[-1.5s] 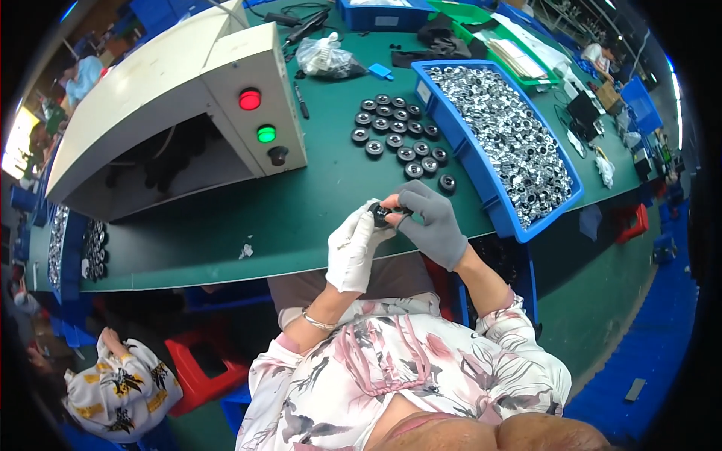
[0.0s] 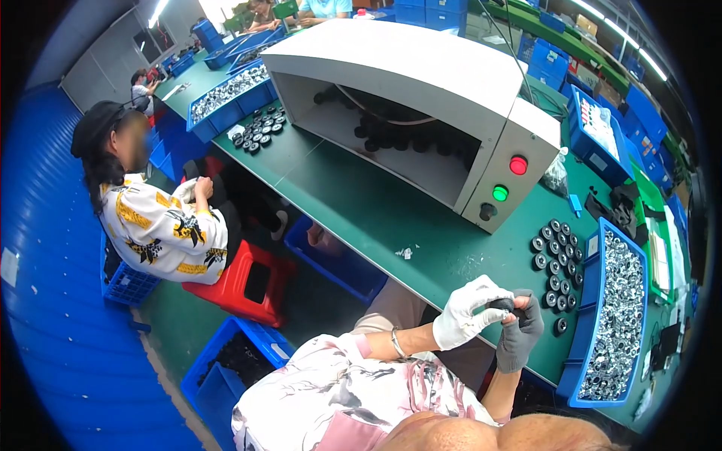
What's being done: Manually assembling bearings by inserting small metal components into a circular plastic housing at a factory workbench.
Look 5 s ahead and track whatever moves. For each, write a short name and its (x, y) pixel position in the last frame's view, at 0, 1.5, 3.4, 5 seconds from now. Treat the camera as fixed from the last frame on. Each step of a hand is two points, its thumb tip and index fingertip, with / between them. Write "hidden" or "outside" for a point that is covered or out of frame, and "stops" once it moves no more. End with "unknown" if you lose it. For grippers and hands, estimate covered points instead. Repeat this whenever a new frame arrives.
black round housing with metal insert: (502, 306) (485, 286) (479, 301) (488, 300)
left hand: (502, 315)/(508, 298) (486, 294)/(489, 279) (478, 304)/(485, 291) (480, 295)/(485, 291)
right hand: (507, 315)/(511, 305) (497, 293)/(497, 280) (473, 313)/(488, 287) (494, 310)/(500, 294)

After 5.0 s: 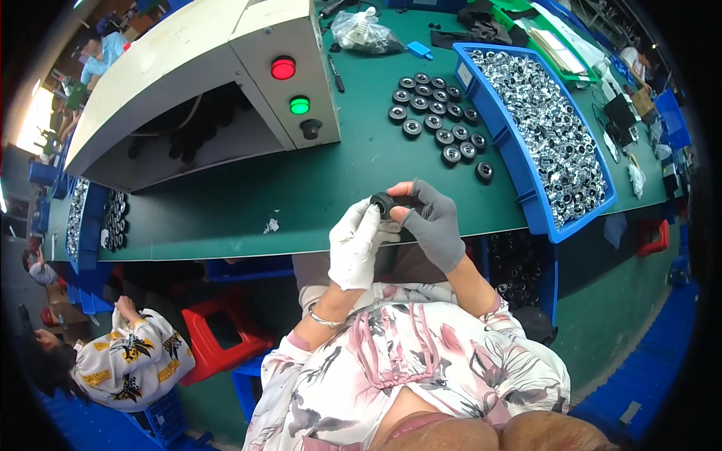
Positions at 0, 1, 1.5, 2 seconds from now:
left hand: (369, 208)/(376, 198) (378, 201)/(378, 188) stops
right hand: (395, 212)/(391, 191) (398, 197)/(390, 180) stops

